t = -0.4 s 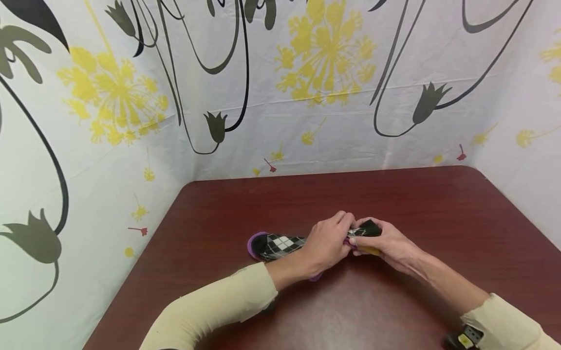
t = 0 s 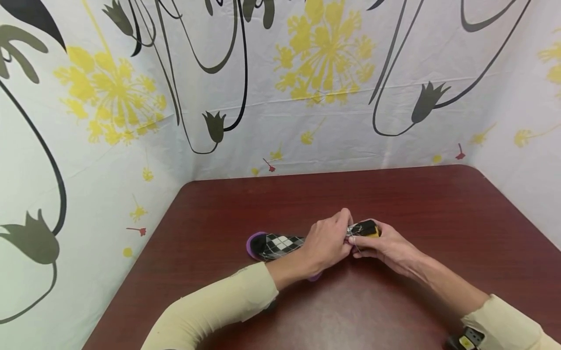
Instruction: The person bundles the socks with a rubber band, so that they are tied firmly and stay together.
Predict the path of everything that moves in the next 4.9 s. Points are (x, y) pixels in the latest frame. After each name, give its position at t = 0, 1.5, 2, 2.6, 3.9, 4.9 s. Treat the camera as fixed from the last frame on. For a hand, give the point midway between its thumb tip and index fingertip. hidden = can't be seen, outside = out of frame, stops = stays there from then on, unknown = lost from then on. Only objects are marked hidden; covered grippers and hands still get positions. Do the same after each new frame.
left hand: (358, 233) (365, 228) (354, 222) (348, 216) (348, 217) (340, 211)
right hand: (360, 235) (361, 229) (361, 225) (365, 243) (349, 257) (350, 220)

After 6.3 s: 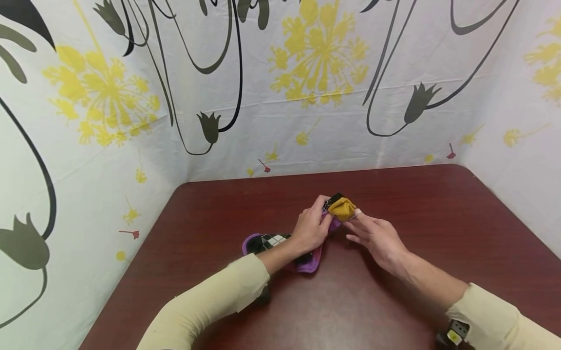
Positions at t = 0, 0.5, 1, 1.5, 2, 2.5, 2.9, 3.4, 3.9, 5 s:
thin light blue rubber band: (345, 218) hidden hidden hidden (348, 224) (345, 226) (347, 225) (346, 226) stops
left hand: (340, 207) (351, 216) (353, 222) (354, 224) (358, 227) (358, 227) (358, 225) (354, 228) (352, 230) (346, 235)
right hand: (360, 211) (361, 215) (362, 216) (358, 222) (358, 225) (355, 225) (355, 229) (355, 224) (354, 229) (358, 239)

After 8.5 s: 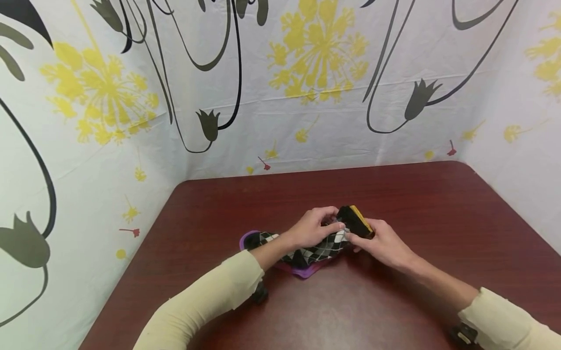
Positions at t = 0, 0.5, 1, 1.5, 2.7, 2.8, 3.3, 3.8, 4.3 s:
stack of argyle and purple socks: (312, 251) (312, 250) (313, 253) (312, 253) (314, 245) (314, 244) (317, 243) (320, 239) hidden
thin light blue rubber band: (341, 226) (342, 226) (345, 230) (344, 230) (352, 225) (353, 225) (359, 225) (366, 226) hidden
left hand: (353, 225) (354, 228) (356, 233) (355, 234) (310, 243) (305, 243) (283, 244) (278, 236) unknown
right hand: (355, 234) (356, 236) (357, 240) (356, 236) (360, 228) (361, 228) (371, 230) (377, 226) unknown

